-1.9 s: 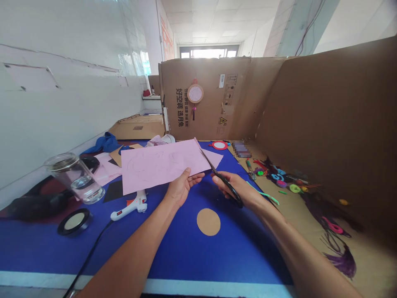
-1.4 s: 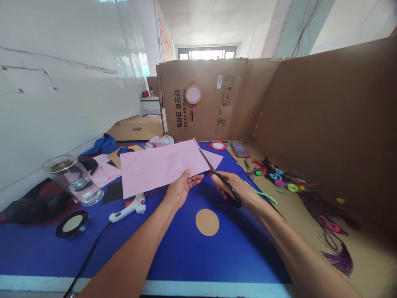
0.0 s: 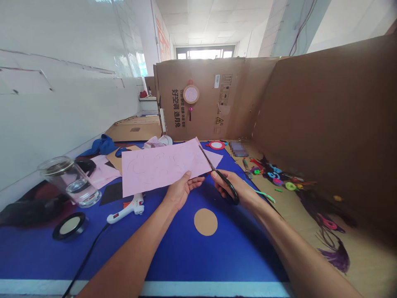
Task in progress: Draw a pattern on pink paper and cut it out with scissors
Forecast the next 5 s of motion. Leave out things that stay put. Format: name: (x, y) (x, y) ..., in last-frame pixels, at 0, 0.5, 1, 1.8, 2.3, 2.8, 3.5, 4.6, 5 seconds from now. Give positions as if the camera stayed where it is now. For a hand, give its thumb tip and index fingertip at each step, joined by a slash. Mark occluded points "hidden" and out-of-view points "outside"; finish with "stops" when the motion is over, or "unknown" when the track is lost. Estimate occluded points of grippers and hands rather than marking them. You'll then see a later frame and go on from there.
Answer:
black scissors: (220, 175) (222, 174) (221, 175) (223, 173) (225, 173) (227, 171) (222, 169) (234, 162) (239, 160)
pink paper with drawn pattern: (166, 166) (169, 167) (169, 167) (172, 166) (175, 166) (166, 161) (172, 161) (186, 155) (190, 153)
left hand: (191, 171)/(196, 171) (195, 173)/(199, 173) (195, 172)/(200, 173) (199, 175)/(204, 176) (201, 176)/(205, 177) (193, 171)/(194, 167) (195, 172)/(194, 166) (184, 166)/(182, 160) (182, 165)/(180, 162)
right hand: (207, 175)/(215, 184) (209, 174)/(215, 182) (208, 174)/(214, 182) (211, 170)/(216, 180) (217, 165)/(219, 178) (218, 163)/(220, 173) (209, 176)/(214, 165) (220, 168)/(225, 158) (224, 163)/(231, 155)

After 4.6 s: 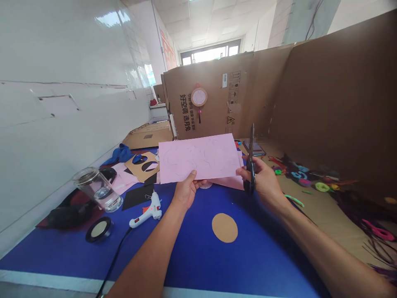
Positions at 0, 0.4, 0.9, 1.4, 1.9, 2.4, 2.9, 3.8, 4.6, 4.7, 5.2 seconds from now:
black scissors: (251, 162) (257, 160) (262, 157) (262, 157) (264, 157) (265, 158) (265, 157) (255, 162) (230, 179) (227, 183) (221, 187)
pink paper with drawn pattern: (198, 158) (202, 156) (203, 154) (204, 154) (205, 153) (204, 154) (202, 154) (193, 149) (173, 144) (173, 146) (194, 148)
left hand: (198, 169)/(195, 163) (196, 169)/(193, 165) (196, 167)/(193, 166) (200, 169)/(195, 167) (199, 168)/(196, 166) (199, 168)/(194, 165) (197, 167)/(194, 165) (188, 164)/(185, 162) (171, 161)/(168, 158) (171, 162)/(169, 160) (190, 166)/(189, 166)
right hand: (235, 170)/(241, 158) (240, 165)/(247, 155) (245, 161)/(254, 151) (245, 160)/(253, 151) (248, 159)/(255, 150) (247, 159)/(255, 150) (247, 158)/(255, 150) (241, 160)/(244, 156) (219, 186)/(221, 179) (216, 192)/(218, 183) (210, 191)/(212, 188)

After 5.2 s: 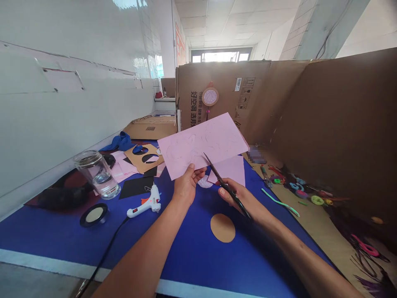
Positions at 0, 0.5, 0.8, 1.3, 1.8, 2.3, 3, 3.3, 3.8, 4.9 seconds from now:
pink paper with drawn pattern: (202, 146) (202, 149) (202, 150) (201, 150) (202, 149) (203, 150) (205, 153) (205, 153) (208, 154) (208, 157)
left hand: (195, 163)/(194, 163) (198, 165)/(196, 162) (197, 166)/(197, 164) (197, 165)/(195, 163) (198, 165)/(197, 165) (198, 165)/(197, 165) (200, 167)/(199, 166) (200, 167)/(199, 166) (202, 169)/(202, 169) (205, 171)/(205, 170)
right hand: (217, 190)/(215, 187) (219, 184)/(218, 189) (219, 183)/(218, 189) (219, 183)/(219, 190) (218, 184)/(221, 192) (217, 184)/(218, 189) (216, 185)/(218, 189) (218, 184)/(222, 192) (220, 182)/(221, 191) (220, 182)/(221, 174)

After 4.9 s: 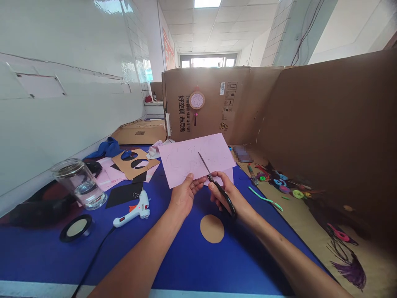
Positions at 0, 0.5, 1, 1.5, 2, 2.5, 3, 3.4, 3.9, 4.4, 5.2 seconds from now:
black scissors: (216, 185) (219, 182) (219, 182) (221, 181) (221, 181) (221, 180) (222, 178) (220, 180) (223, 178) (226, 177) (228, 176)
pink paper with drawn pattern: (196, 160) (201, 161) (202, 162) (203, 163) (196, 164) (193, 165) (193, 163) (192, 162) (194, 162) (198, 163) (188, 159)
left hand: (194, 174)/(194, 173) (197, 176)/(198, 172) (199, 176)/(199, 174) (201, 177)/(202, 173) (201, 178)/(202, 173) (201, 177)/(202, 173) (200, 176)/(202, 173) (196, 175)/(200, 172) (198, 177)/(201, 173) (203, 179)/(204, 175) (193, 174)/(196, 171)
right hand: (207, 184)/(209, 176) (209, 183)/(209, 184) (211, 181)/(212, 192) (212, 179)/(213, 189) (212, 179)/(214, 189) (213, 179)/(214, 189) (218, 176)/(215, 189) (219, 176)/(214, 191) (223, 173)/(216, 187) (227, 169)/(217, 181) (228, 170)/(216, 174)

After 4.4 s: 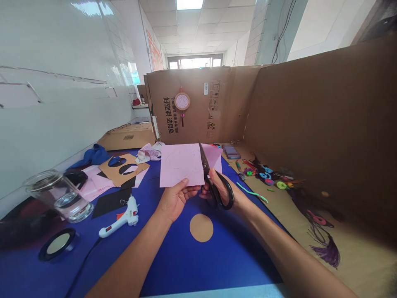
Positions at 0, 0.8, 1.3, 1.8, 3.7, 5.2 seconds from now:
black scissors: (211, 176) (211, 176) (218, 175) (221, 178) hidden (220, 186)
pink paper with drawn pattern: (182, 165) (173, 162) (159, 171) (154, 176) stops
pink paper piece: (212, 156) (207, 160) (207, 160) (195, 177) (196, 170) (187, 171)
left hand: (190, 180)/(191, 176) (181, 175)/(183, 172) (168, 176)/(169, 173) (169, 176)/(168, 174) (176, 175)/(181, 168) (183, 176)/(184, 174)
right hand: (210, 169)/(204, 181) (210, 169)/(202, 175) (215, 175)/(218, 168) (225, 182)/(228, 178) (210, 170)/(211, 172) (242, 164)/(241, 161)

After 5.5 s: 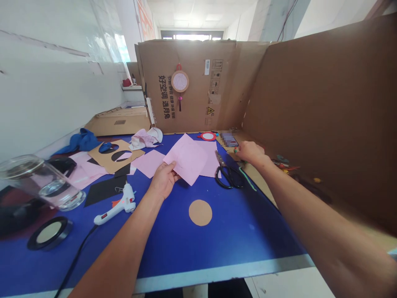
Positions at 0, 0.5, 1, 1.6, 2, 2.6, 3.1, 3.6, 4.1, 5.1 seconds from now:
pink paper piece: (185, 159) (188, 161) (188, 161) (197, 173) (193, 183) (191, 187) (186, 167) (198, 167) (200, 165) (197, 179)
clear pen with green grip: hidden (236, 147) (227, 141) (244, 148) (213, 159) (210, 163) (218, 161) (225, 156) stops
left hand: (179, 161)/(178, 159) (177, 159)/(178, 158) (174, 158)/(175, 156) (183, 165)/(185, 167) (185, 175)/(187, 175) (184, 178)/(187, 174) (178, 164)/(175, 159) (185, 166)/(182, 167) (191, 171)/(189, 166) (187, 187)/(189, 173)
right hand: (240, 154)/(240, 152) (237, 151)/(234, 146) (230, 144)/(229, 136) (226, 142)/(227, 149) (204, 158)/(204, 165) (199, 164)/(203, 167) (206, 159)/(209, 157) (213, 159)/(215, 153) (212, 158)/(215, 151) (215, 148)/(211, 155)

